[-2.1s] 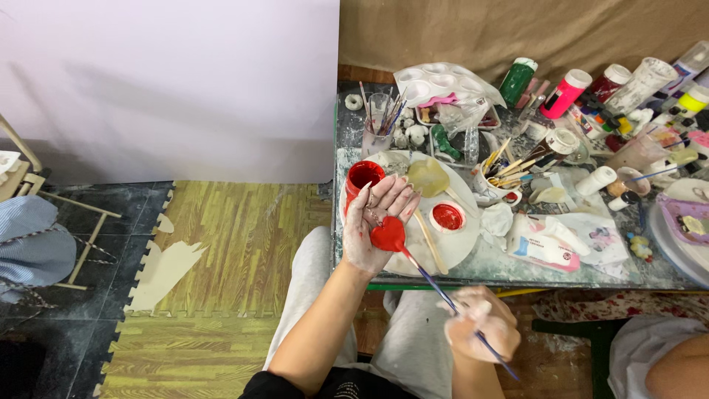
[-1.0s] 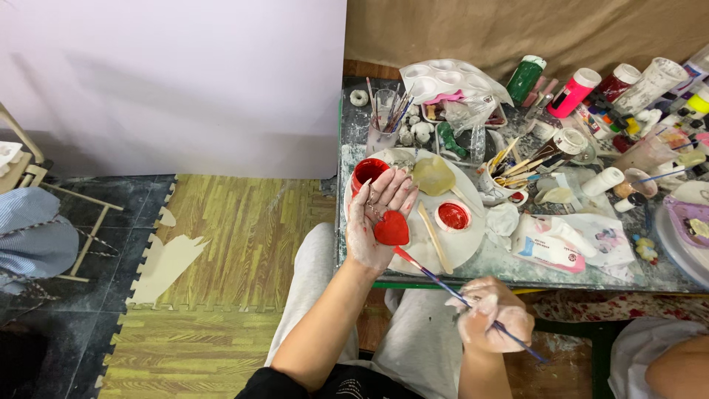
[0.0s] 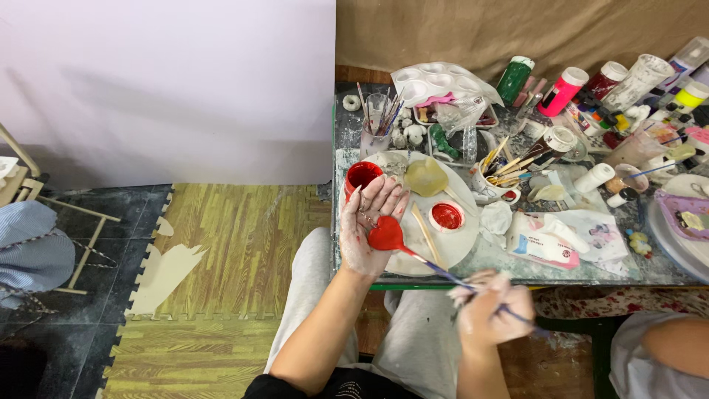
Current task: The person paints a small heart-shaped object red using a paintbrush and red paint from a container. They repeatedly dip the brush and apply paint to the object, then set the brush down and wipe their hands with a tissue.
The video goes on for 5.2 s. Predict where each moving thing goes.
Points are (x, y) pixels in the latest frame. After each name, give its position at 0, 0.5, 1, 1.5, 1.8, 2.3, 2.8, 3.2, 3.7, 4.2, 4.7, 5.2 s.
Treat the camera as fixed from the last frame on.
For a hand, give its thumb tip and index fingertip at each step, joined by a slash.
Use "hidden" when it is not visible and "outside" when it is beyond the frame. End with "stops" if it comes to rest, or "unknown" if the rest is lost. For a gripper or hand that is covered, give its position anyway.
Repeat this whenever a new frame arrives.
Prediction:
red heart keychain: (384, 234) (385, 235) (385, 234) (396, 238) (396, 236) (392, 236) (395, 236) (398, 237) (342, 231) (321, 243) (319, 249) (370, 254)
blue-handled paintbrush: (470, 288) (477, 298) (467, 290) (450, 304) (452, 304) (474, 299) (479, 304) (485, 291) (527, 256) (515, 206) (499, 220) (515, 279)
left hand: (355, 194)/(381, 179) (355, 195)/(381, 180) (356, 192)/(378, 176) (368, 193)/(400, 179) (366, 194)/(399, 180) (362, 193)/(395, 178) (366, 194)/(395, 179) (372, 191)/(398, 178) (307, 193)/(325, 176) (286, 212)/(305, 192) (288, 219)/(306, 199) (345, 217)/(362, 207)
right hand: (495, 277)/(476, 292) (511, 285)/(492, 298) (492, 285)/(476, 294) (469, 290)/(453, 298) (463, 292)/(450, 298) (506, 302)/(484, 307) (514, 302)/(495, 305) (532, 302)/(498, 303) (558, 250)/(549, 247) (541, 203)/(538, 214) (514, 211)/(515, 224) (541, 301)/(545, 297)

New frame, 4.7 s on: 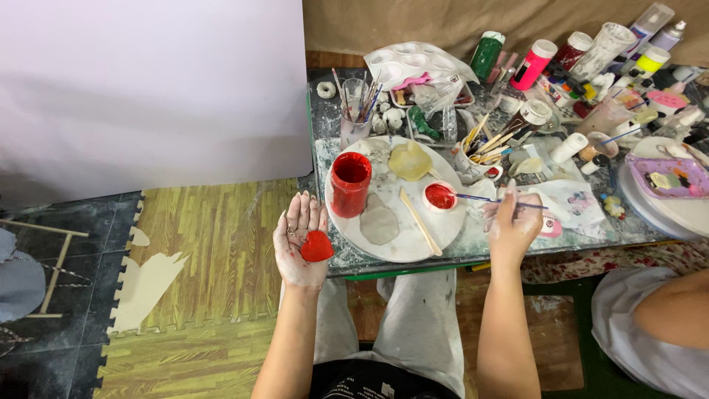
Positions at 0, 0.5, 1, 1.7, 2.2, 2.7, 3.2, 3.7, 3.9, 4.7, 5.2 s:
red heart keychain: (317, 246) (370, 247) (404, 238) (411, 234) (411, 234) (412, 234) (405, 234) (405, 234) (404, 232) (426, 194) (443, 166)
blue-handled paintbrush: (492, 201) (515, 258) (514, 319) (502, 296) (544, 278) (520, 282) (546, 288) (501, 296) (509, 314) (530, 200) (548, 204)
left hand: (281, 219)/(298, 197) (341, 212)/(358, 200) (383, 195)/(386, 177) (392, 196)/(399, 171) (393, 195)/(399, 171) (391, 195)/(397, 172) (386, 197)/(390, 174) (387, 195)/(390, 173) (385, 192)/(391, 172) (442, 172)/(458, 172) (456, 142)/(471, 149)
right hand: (507, 190)/(508, 203) (542, 278)/(545, 273) (548, 338)/(554, 331) (536, 307)/(525, 303) (575, 279)/(558, 274) (547, 274)/(538, 283) (576, 293)/(565, 290) (524, 312)/(505, 306) (541, 314)/(544, 319) (549, 201)/(548, 204) (577, 207)/(571, 211)

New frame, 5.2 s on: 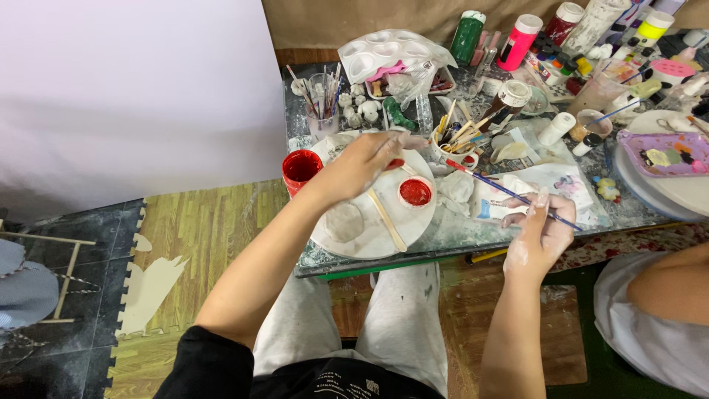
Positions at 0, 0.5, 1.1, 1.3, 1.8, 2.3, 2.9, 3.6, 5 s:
red heart keychain: (394, 164) (392, 165) (387, 176) (386, 177) (384, 179) (380, 188) (384, 193) (377, 195) (364, 200)
blue-handled paintbrush: (514, 195) (504, 212) (499, 230) (500, 237) (485, 247) (469, 245) (462, 230) (453, 239) (448, 274)
left hand: (402, 139)/(424, 145) (406, 135)/(395, 147) (397, 136)/(410, 121) (394, 129)/(411, 122) (388, 133)/(410, 127) (354, 118)/(404, 127) (355, 126)/(405, 133) (333, 137)/(386, 136) (334, 143)/(375, 140)
right hand: (543, 197)/(538, 201) (541, 222)/(536, 224) (535, 239)/(531, 239) (529, 245)/(526, 245) (522, 260)/(525, 258) (507, 258)/(502, 257) (511, 236)/(495, 244) (503, 243)/(489, 256) (475, 305)/(480, 301)

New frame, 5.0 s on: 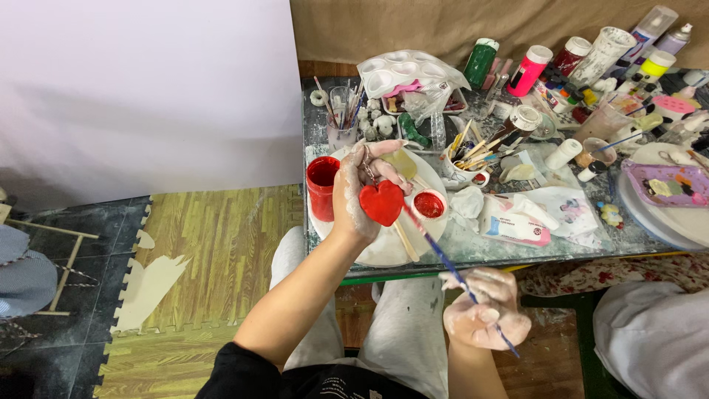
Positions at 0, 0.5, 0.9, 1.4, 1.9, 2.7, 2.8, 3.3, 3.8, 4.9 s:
red heart keychain: (381, 203) (376, 204) (378, 206) (382, 206) (390, 209) (391, 212) (389, 213) (298, 207) (280, 216) (410, 214)
blue-handled paintbrush: (460, 279) (461, 278) (459, 277) (463, 286) (460, 289) (444, 287) (457, 297) (525, 224) (382, 102) hidden
left hand: (357, 146)/(396, 147) (356, 149)/(394, 150) (354, 148)/(395, 152) (361, 150)/(401, 152) (371, 152)/(411, 157) (371, 157)/(409, 165) (370, 159)/(407, 167) (262, 160)/(300, 152) (249, 180)/(280, 170) (416, 173)/(425, 183)
right hand: (486, 310)/(490, 307) (482, 300)/(476, 294) (480, 310)/(506, 295) (480, 305)/(491, 300) (474, 302)/(477, 302) (443, 298)/(453, 300) (453, 303)/(465, 311) (567, 240)/(562, 247) (367, 100)/(376, 103) (434, 194)/(429, 173)

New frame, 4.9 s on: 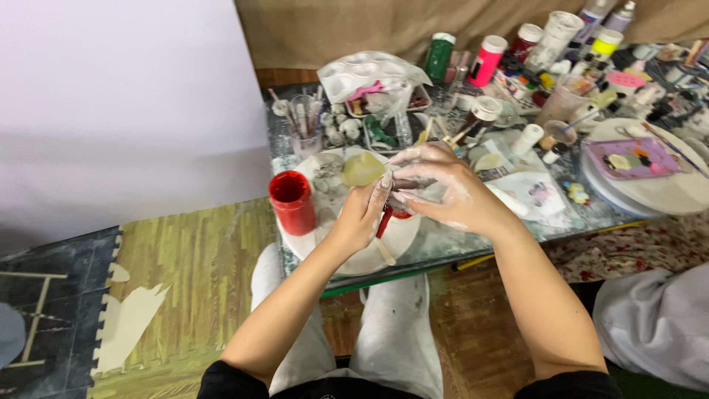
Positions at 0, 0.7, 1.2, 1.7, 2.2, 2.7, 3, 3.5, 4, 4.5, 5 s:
red heart keychain: (383, 222) (440, 187) (461, 167) (446, 175) (437, 170) (433, 174) (431, 174) (433, 167) (426, 167) stops
white mug of wooden tools: (434, 168) (434, 168) (436, 160) (438, 154) (428, 160) (426, 160) (425, 159) (425, 153) (424, 150) stops
left hand: (384, 180)/(395, 188) (455, 159)/(462, 163) (468, 141)/(469, 128) (434, 154)/(435, 142) (414, 167)/(414, 153) (413, 166)/(402, 145) (417, 160)/(399, 134) (416, 149)/(404, 143) (413, 146)/(403, 127) (425, 156)/(408, 141) (419, 153)/(414, 134)
right hand: (404, 200)/(396, 179) (464, 168)/(466, 156) (481, 149)/(487, 141) (464, 160)/(463, 157) (454, 154)/(453, 148) (461, 166)/(464, 155) (453, 172)/(456, 157) (454, 160)/(456, 153) (451, 160)/(451, 153) (442, 164)/(448, 155) (429, 157)/(446, 150)

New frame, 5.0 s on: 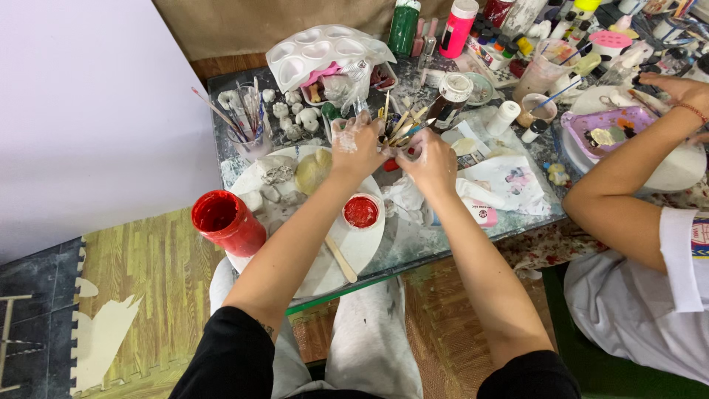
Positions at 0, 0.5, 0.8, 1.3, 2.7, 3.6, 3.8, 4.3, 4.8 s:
white heart keychain: hidden hidden hidden hidden hidden hidden (380, 149) (346, 229) (336, 254)
left hand: (385, 152)/(378, 131) (388, 146)/(387, 136) (385, 145)/(386, 138) (385, 137)/(383, 134) (384, 154)/(371, 144) (383, 113)/(377, 108) (376, 128)/(376, 123) (326, 191)/(337, 211) (319, 208)/(331, 230)
right hand: (397, 155)/(414, 146) (399, 154)/(410, 142) (402, 145)/(407, 139) (410, 143)/(414, 141) (408, 204)/(413, 190) (409, 195)/(407, 185) (414, 185)/(410, 172) (386, 250)/(391, 225) (360, 285)/(359, 245)

